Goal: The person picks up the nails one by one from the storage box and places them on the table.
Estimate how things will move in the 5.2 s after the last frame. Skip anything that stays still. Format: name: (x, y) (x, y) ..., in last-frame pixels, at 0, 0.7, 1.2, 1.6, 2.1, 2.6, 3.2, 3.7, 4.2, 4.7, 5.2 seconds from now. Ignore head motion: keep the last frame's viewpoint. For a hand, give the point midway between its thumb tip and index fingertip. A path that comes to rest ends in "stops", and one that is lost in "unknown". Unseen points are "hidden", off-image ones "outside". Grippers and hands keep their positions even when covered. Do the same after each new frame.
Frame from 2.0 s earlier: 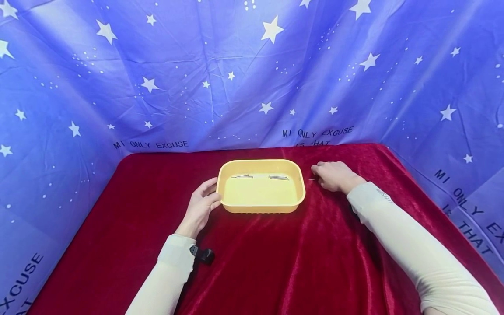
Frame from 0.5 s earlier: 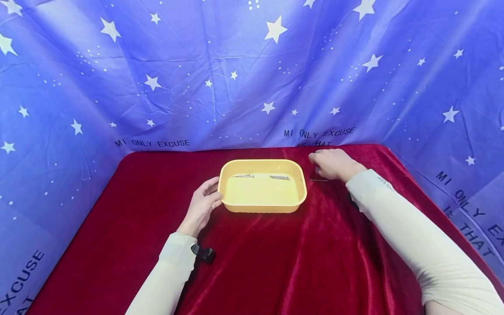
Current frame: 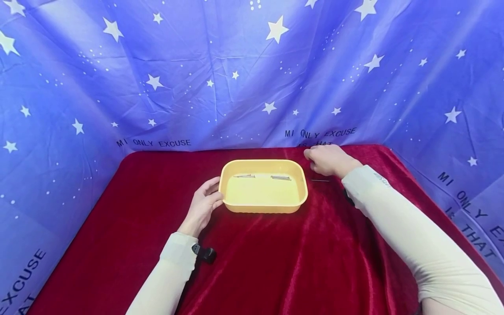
right hand: (320, 163) (309, 159) (297, 159) (288, 161) (275, 164) (264, 166) (258, 172) (254, 175) stops

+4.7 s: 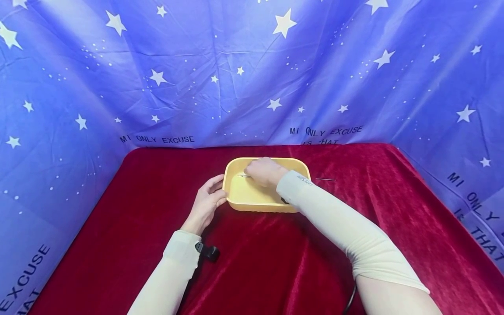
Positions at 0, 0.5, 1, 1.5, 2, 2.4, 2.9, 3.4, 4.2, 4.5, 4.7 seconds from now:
thin silver nail: hidden hidden hidden hidden hidden (252, 173) (259, 168) (270, 164) (291, 163) (298, 163) (303, 164)
right hand: (257, 176) (260, 176) (259, 178) (259, 178) (262, 177) (267, 173) (271, 169) (284, 165) (308, 163) (315, 164) (319, 165)

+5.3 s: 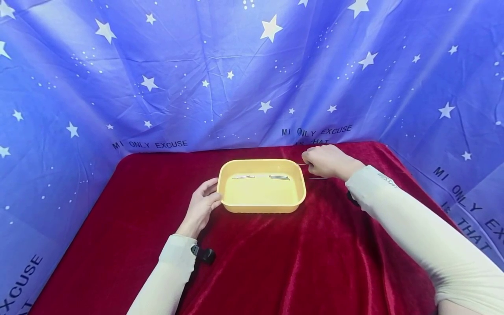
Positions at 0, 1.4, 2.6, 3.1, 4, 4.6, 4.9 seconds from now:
thin silver nail: (306, 164) (317, 181) stops
right hand: (321, 166) (331, 184) (331, 185) (329, 181) (323, 172) (316, 166) (313, 162)

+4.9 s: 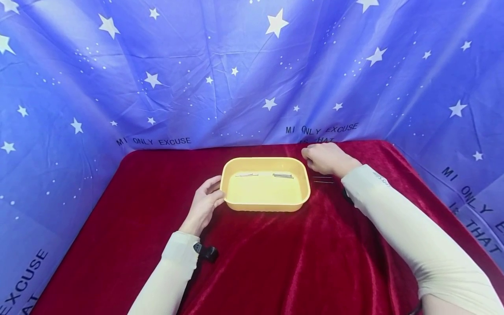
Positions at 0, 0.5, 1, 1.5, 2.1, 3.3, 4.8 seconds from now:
right hand: (318, 161) (308, 156) (293, 152) (280, 156) (268, 162) (259, 174) (257, 176)

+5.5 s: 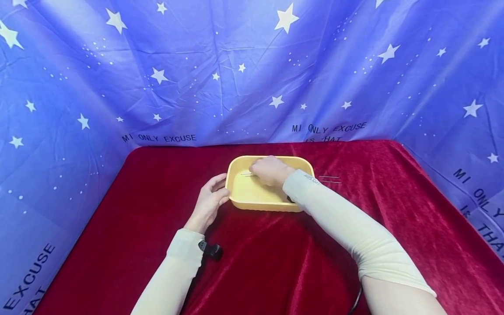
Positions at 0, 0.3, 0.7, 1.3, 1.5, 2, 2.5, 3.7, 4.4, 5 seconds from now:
thin silver nail: (250, 175) (250, 173) (255, 167) (268, 164) (274, 164) (287, 165) (293, 166) (318, 168) (327, 175) (329, 183)
right hand: (262, 175) (264, 174) (269, 168) (283, 164) (288, 165) (303, 166) (310, 168) (333, 172) (344, 179) (345, 187)

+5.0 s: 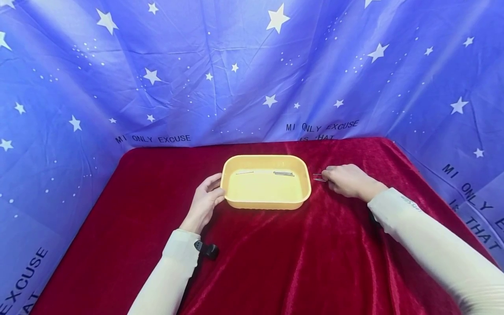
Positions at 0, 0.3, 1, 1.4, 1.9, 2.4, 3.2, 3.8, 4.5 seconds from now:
right hand: (338, 184) (340, 185) (338, 185) (337, 185) (336, 181) (330, 175) (319, 161) (307, 158) (289, 155)

